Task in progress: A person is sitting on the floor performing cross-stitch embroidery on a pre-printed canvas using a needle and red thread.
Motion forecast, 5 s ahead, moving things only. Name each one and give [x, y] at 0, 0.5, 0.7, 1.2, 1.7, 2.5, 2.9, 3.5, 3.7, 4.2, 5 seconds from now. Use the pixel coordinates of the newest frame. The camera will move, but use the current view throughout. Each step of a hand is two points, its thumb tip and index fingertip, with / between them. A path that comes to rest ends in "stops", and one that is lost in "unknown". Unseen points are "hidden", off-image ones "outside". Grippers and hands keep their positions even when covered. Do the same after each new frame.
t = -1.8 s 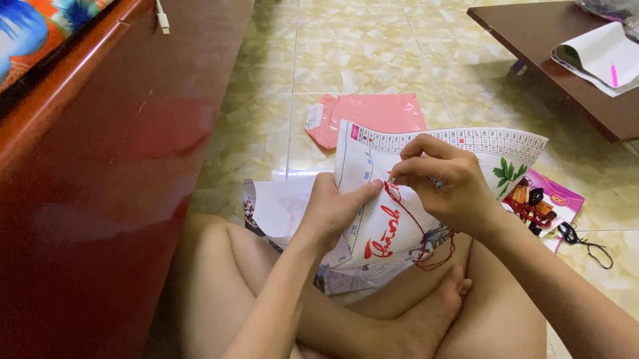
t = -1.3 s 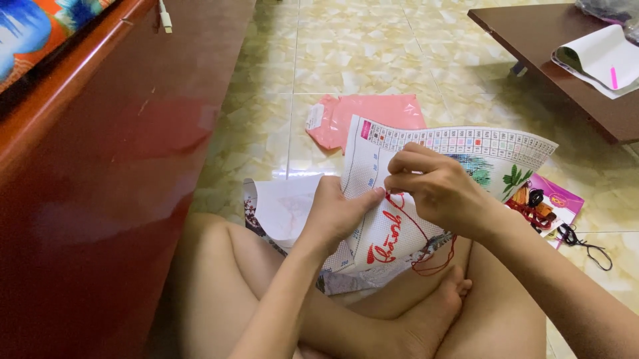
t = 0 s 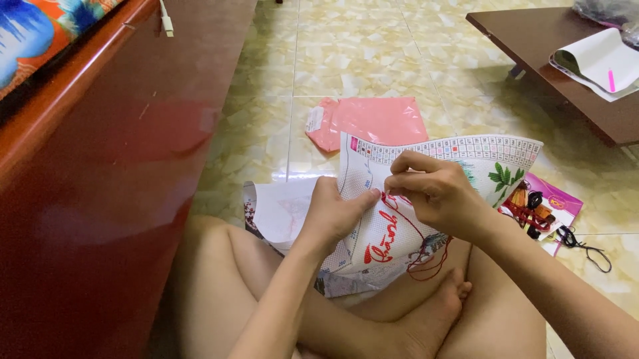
pre-printed cross-stitch canvas: [411, 219] [409, 221] [408, 224] [410, 223] [414, 230] [413, 247] [413, 239] [413, 245] [412, 247] [409, 247] [408, 228]
needle with red thread: [387, 196] [384, 196] [381, 201] [387, 204] [396, 215] [391, 227] [386, 216] [385, 226] [380, 232] [389, 226] [395, 205]
left hand: [376, 192]/[365, 191] [375, 194]/[363, 193] [374, 195]/[360, 194] [397, 210]/[370, 200] [385, 217]/[359, 201] [380, 232]/[376, 214] [373, 228]/[371, 210] [383, 247]/[377, 218] [378, 254]/[364, 218] [381, 230]/[357, 201] [384, 219]/[385, 219]
right hand: [396, 180]/[387, 194] [395, 179]/[383, 194] [399, 184]/[378, 203] [392, 186]/[392, 199] [394, 203]/[399, 212] [387, 222]/[384, 221] [388, 212]/[383, 208] [387, 210]/[385, 221] [381, 223]/[375, 231] [387, 218]/[384, 226] [400, 191]/[400, 197]

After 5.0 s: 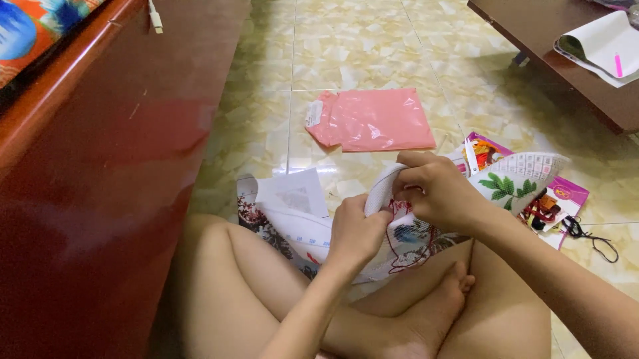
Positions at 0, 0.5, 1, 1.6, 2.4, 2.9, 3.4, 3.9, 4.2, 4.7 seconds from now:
pre-printed cross-stitch canvas: [409, 229] [408, 231] [411, 232] [414, 241] [421, 246] [420, 247] [419, 248] [419, 247] [419, 247] [419, 253]
needle with red thread: [395, 206] [391, 208] [388, 202] [399, 212] [407, 222] [407, 224] [406, 222] [403, 221] [402, 222] [407, 228]
left hand: [385, 221]/[386, 221] [385, 217]/[380, 217] [377, 209]/[384, 215] [394, 205]/[389, 222] [399, 217]/[394, 235] [401, 214]/[397, 235] [397, 213]/[392, 236] [392, 212]/[388, 233] [392, 214]/[388, 236] [400, 217]/[392, 238]
right hand: [401, 192]/[401, 198] [395, 182]/[398, 195] [394, 189]/[392, 197] [403, 206]/[401, 211] [408, 216]/[405, 221] [408, 218]/[406, 223] [412, 215]/[410, 219] [408, 218]/[403, 219] [408, 219]/[403, 221] [408, 223]/[410, 225]

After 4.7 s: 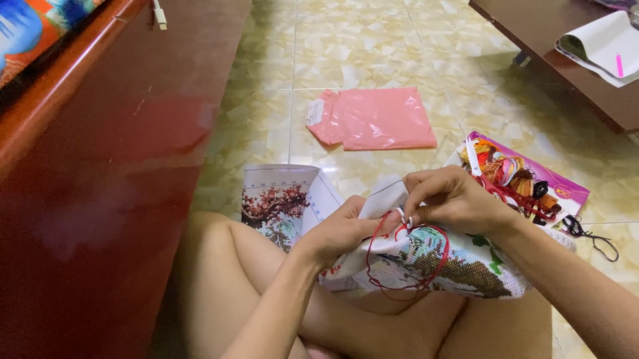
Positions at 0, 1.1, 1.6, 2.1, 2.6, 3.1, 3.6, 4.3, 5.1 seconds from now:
needle with red thread: [407, 224] [406, 227] [407, 227] [406, 227] [410, 228] [410, 227] [409, 228] [402, 225] [394, 212]
left hand: [400, 213]/[393, 234] [402, 216]/[393, 237] [403, 212]/[398, 232] [401, 214]/[395, 234] [402, 215]/[395, 234] [401, 214]/[396, 233] [403, 211]/[394, 231] [395, 213]/[388, 230] [421, 221]/[383, 204]
right hand: [408, 220]/[410, 222] [404, 223]/[403, 227] [406, 224]/[406, 226] [405, 222]/[404, 226] [406, 227]/[409, 226] [404, 226]/[409, 226] [403, 229]/[408, 226] [397, 225]/[402, 222] [401, 213]/[395, 215]

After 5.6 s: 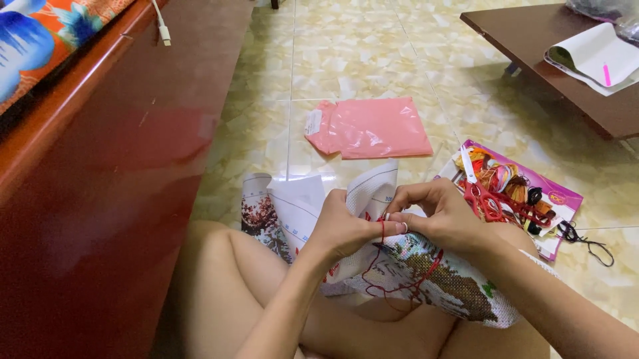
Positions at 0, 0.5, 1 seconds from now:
needle with red thread: [385, 218] [387, 214] [382, 204]
left hand: [404, 229]/[387, 212] [395, 225]/[381, 214] [389, 226]/[373, 216]
right hand: [387, 221]/[387, 222] [389, 215]/[386, 216] [399, 206]/[391, 198]

